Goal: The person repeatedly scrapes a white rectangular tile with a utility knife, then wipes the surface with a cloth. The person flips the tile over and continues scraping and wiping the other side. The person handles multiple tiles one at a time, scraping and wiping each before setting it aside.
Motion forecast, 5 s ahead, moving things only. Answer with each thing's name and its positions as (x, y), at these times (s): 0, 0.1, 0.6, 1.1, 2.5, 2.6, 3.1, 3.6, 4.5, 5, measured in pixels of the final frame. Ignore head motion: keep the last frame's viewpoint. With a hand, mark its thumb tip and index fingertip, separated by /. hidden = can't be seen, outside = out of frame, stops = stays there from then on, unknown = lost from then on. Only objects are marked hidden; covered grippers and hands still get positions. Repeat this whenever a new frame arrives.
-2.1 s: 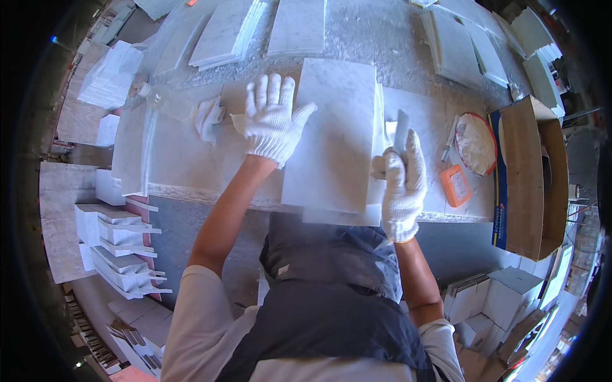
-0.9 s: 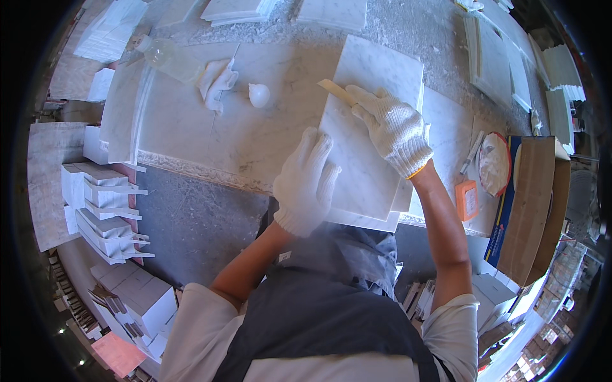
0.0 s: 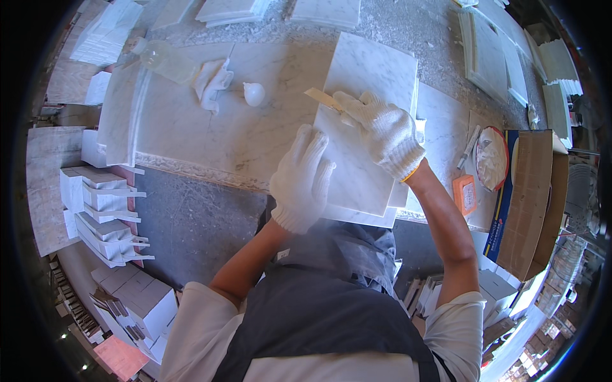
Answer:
narrow steel scraper blade: (325, 99) (325, 99) (329, 87) (332, 97) (316, 98) (315, 100) (326, 93) (324, 96) (331, 96) (327, 112)
right hand: (343, 118)/(330, 97) (342, 119)/(330, 97) (345, 107)/(334, 88) (342, 110)/(328, 93) (346, 106)/(335, 91) (341, 115)/(330, 96) (346, 110)/(330, 90) (347, 110)/(334, 94) (349, 111)/(334, 91) (348, 136)/(330, 109)

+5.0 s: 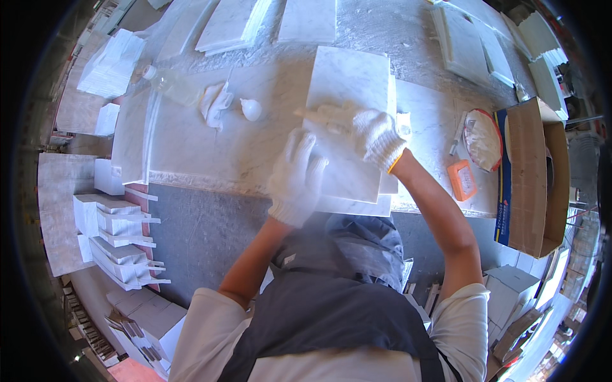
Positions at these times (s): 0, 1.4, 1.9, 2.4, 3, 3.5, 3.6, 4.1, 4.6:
narrow steel scraper blade: (312, 115) (347, 139) (321, 133) (343, 137) (343, 148) (342, 141) (342, 141) (341, 143) (340, 137)
flat metal putty knife: hidden hidden hidden (484, 134) (363, 139) (336, 153) (333, 152) (350, 138) (338, 148)
left hand: (322, 161)/(311, 138) (357, 166)/(358, 158) (321, 162)/(322, 155) (335, 161)/(335, 159) (341, 162)/(336, 164) (335, 160)/(332, 160) stops
right hand: (334, 133)/(315, 112) (375, 184)/(373, 171) (467, 130)/(481, 120) (488, 137)/(485, 128) (375, 156)/(375, 133) (349, 175)/(350, 151) (347, 175)/(347, 151) (357, 161)/(355, 139) (349, 162)/(347, 139)

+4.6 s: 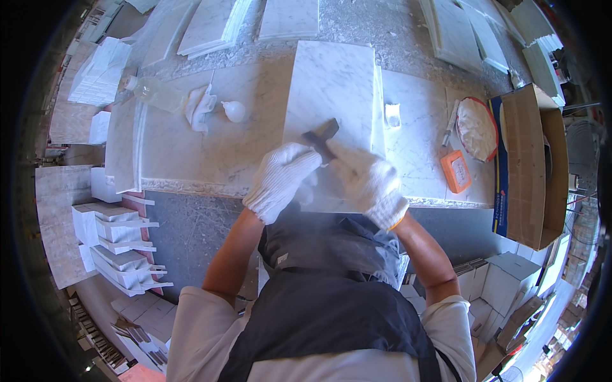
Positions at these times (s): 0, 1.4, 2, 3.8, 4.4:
narrow steel scraper blade: (324, 135) (324, 141) (323, 139) (303, 119) (340, 151)
flat metal putty knife: (321, 146) (335, 132) (327, 131) (381, 135) (482, 154)
left hand: (317, 156)/(318, 162) (318, 156)/(319, 163) (316, 156)/(317, 161) (303, 147)/(295, 137) (313, 171)/(312, 159)
right hand: (334, 160)/(331, 136) (337, 155)/(334, 131) (335, 154)/(336, 130) (395, 162)/(402, 132) (490, 155)/(489, 154)

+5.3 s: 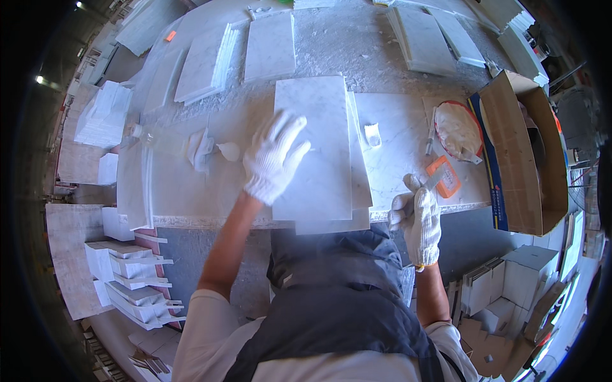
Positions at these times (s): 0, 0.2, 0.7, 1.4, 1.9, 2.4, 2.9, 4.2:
narrow steel scraper blade: (433, 180) (437, 188) (411, 189) (397, 186) (359, 177) (357, 185) (364, 181) (342, 166)
white rectangular marble tile: (312, 146) (312, 146) (312, 146) (312, 146) (310, 148) (308, 146) (308, 142) (195, 54)
left hand: (308, 145)/(299, 121) (360, 229)/(371, 201) (336, 142)/(332, 109) (267, 205)/(265, 197) (296, 175)/(284, 172) (293, 171)/(282, 173) (287, 170)/(286, 168) (179, 62)/(184, 68)
right hand: (425, 191)/(404, 181) (425, 196)/(416, 182) (393, 202)/(388, 186) (387, 203)/(377, 195) (357, 199)/(352, 195) (354, 205)/(346, 194) (362, 200)/(355, 190) (341, 174)/(336, 156)

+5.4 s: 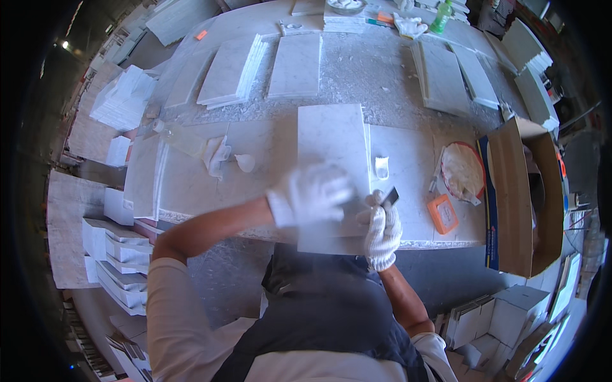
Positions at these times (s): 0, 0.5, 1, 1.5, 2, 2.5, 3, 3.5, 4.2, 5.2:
narrow steel scraper blade: (389, 200) (426, 255) (401, 199) (404, 197) (414, 232) (421, 258) (425, 277) hidden hidden hidden
left hand: (336, 216)/(346, 190) (341, 103)/(331, 82) (360, 255)/(362, 219) (344, 129)/(335, 104) (380, 251)/(389, 214) (315, 279)/(316, 270) (268, 290)/(269, 275) (260, 287)/(261, 288) (265, 282)/(261, 279) (284, 277)/(280, 264)
right hand: (378, 211)/(374, 197) (417, 263)/(415, 252) (395, 208)/(392, 198) (401, 207)/(403, 198) (399, 211)/(405, 198) (406, 206)/(407, 199) (418, 280)/(420, 282) (406, 289)/(400, 292) (410, 274)/(405, 276) (427, 197)/(428, 193)

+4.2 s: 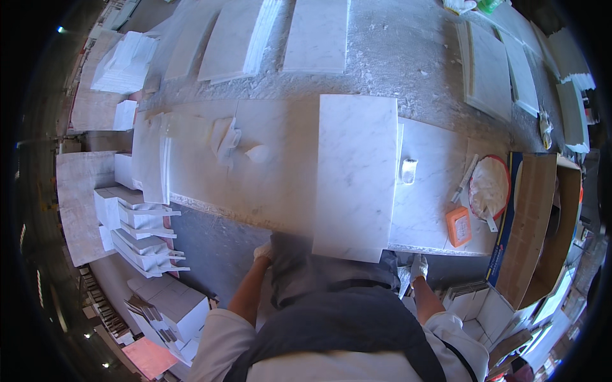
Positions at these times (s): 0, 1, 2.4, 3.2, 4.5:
narrow steel scraper blade: hidden hidden (439, 251) (477, 201) (477, 196)
left hand: (277, 252)/(274, 247) (296, 249)/(292, 236) (260, 224)/(257, 214) (343, 236)/(346, 227) (347, 237)/(348, 229)
right hand: (416, 254)/(412, 254) (447, 196)/(449, 191) (427, 260)/(427, 251) (477, 215)/(482, 207) (478, 207)/(481, 199)

